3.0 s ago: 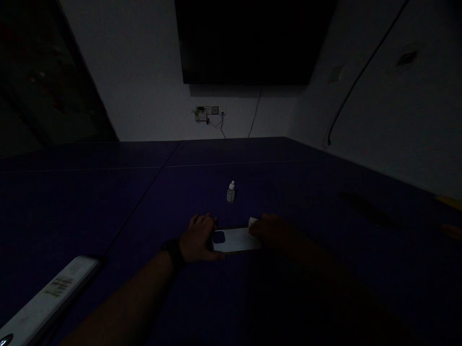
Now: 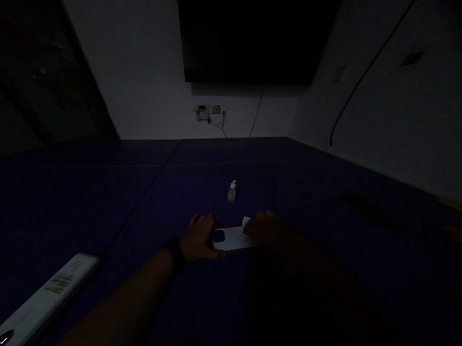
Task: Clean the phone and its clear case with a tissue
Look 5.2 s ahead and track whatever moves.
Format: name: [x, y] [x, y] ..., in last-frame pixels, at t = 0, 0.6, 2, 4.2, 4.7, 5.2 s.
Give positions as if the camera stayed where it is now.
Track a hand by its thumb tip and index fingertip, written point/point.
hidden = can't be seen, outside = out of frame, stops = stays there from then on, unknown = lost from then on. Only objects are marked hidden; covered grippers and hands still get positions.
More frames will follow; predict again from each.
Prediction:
white tissue: [246, 223] [248, 222] [239, 226] hidden [221, 235] [223, 238]
right hand: [255, 233]/[244, 236] [254, 232]/[246, 236] [246, 239]/[235, 242] unknown

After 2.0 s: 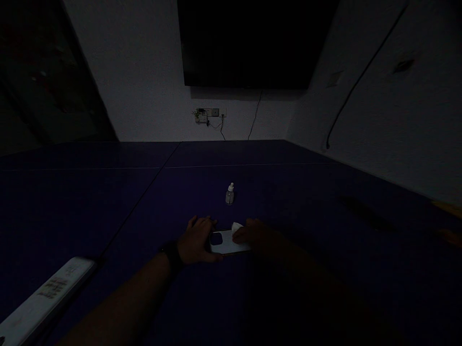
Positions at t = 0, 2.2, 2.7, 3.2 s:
white tissue: [237, 229] hidden [219, 237] [221, 241]

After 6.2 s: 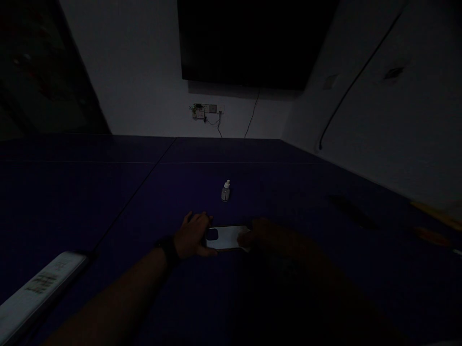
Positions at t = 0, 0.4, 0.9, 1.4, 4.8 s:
clear phone case: [229, 237] [229, 238] [230, 236] [227, 230] [223, 251]
white tissue: [244, 241] [247, 242] [246, 228] [246, 229] [232, 231]
left hand: [214, 260]/[215, 223] [215, 260]/[215, 223] [215, 259]/[214, 223] [215, 252]/[210, 223] [221, 304]/[228, 220]
right hand: [244, 239]/[242, 238] [250, 243]/[245, 244] [257, 237]/[250, 243] [255, 238]/[244, 238] [235, 240]/[226, 239]

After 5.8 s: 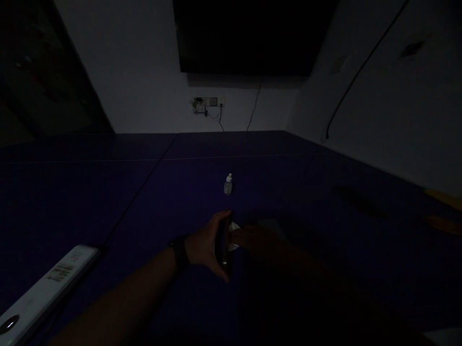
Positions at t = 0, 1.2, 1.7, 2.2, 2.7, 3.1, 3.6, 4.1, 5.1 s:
clear phone case: [224, 243] [224, 241] [224, 241] [224, 234] [235, 228] [228, 225] [227, 224] [226, 225] [224, 227]
white tissue: [233, 235] [232, 257] [232, 259] [234, 264] [244, 237] [241, 218] [233, 228] [233, 232] [229, 253]
left hand: [224, 293]/[230, 213] [223, 291]/[229, 212] [222, 292]/[230, 212] [222, 280]/[226, 209] [234, 258]/[236, 213] [229, 260]/[232, 218] [227, 259]/[230, 220] stops
right hand: [240, 247]/[231, 247] [238, 270]/[231, 276] [236, 270]/[228, 274] [233, 270]/[228, 270] [233, 246]/[232, 243] [249, 231]/[239, 227] [229, 241]/[224, 240] [229, 241]/[226, 242] [231, 254]/[226, 258]

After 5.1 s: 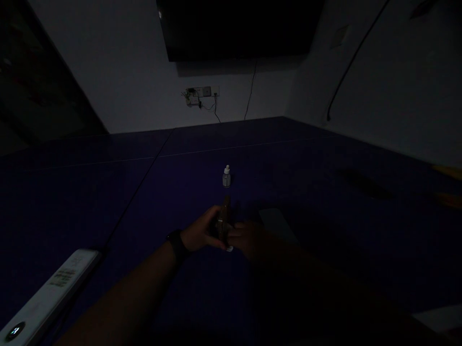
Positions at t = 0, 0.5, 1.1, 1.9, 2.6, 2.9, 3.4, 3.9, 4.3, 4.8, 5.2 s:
clear phone case: [224, 221] [225, 222] [218, 221] [213, 223] [214, 234] [213, 232] [215, 236] [218, 240] [217, 242] stops
white tissue: [230, 246] [232, 228] [229, 229] [220, 236] [219, 243] [220, 238] [220, 246] [228, 228] [227, 229] [227, 232] [231, 224]
left hand: [226, 254]/[228, 215] [225, 255]/[229, 215] [222, 227]/[218, 193] [215, 211]/[214, 191] [216, 211]/[221, 202] [216, 211]/[221, 202] [218, 214]/[223, 205] [222, 225]/[226, 208] [223, 225]/[227, 209] [223, 226]/[228, 209] [224, 228]/[230, 211]
right hand: [232, 247]/[227, 251] [229, 251]/[224, 251] [238, 235]/[227, 235] [222, 247]/[218, 249] [223, 254]/[213, 255] [223, 245]/[218, 248] [222, 252]/[216, 256] [229, 235]/[225, 239] [229, 235]/[225, 238] [229, 237]/[222, 240] [234, 226]/[228, 229]

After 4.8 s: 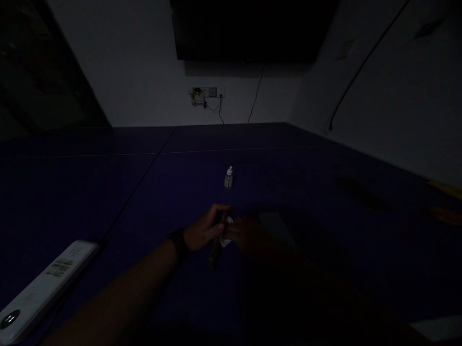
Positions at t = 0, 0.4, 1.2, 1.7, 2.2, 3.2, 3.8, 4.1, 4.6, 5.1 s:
clear phone case: [217, 242] [216, 244] [217, 245] [213, 236] [222, 213] [227, 216] [227, 218] [222, 219] [221, 218] [222, 225]
white tissue: [227, 233] [231, 225] [228, 234] [224, 235] [241, 232] [232, 236] [237, 224] [239, 218] [232, 235] [230, 242]
left hand: [224, 225]/[229, 210] [226, 228]/[232, 212] [226, 227]/[229, 211] [206, 204]/[223, 206] [220, 230]/[226, 202] [228, 238]/[231, 203] [229, 240]/[231, 204] [223, 231]/[221, 192] [222, 232]/[216, 189] [221, 233]/[220, 191]
right hand: [228, 238]/[221, 240] [234, 227]/[227, 230] [230, 239]/[223, 238] [225, 244]/[223, 241] [233, 233]/[232, 230] [233, 233]/[230, 238] unknown

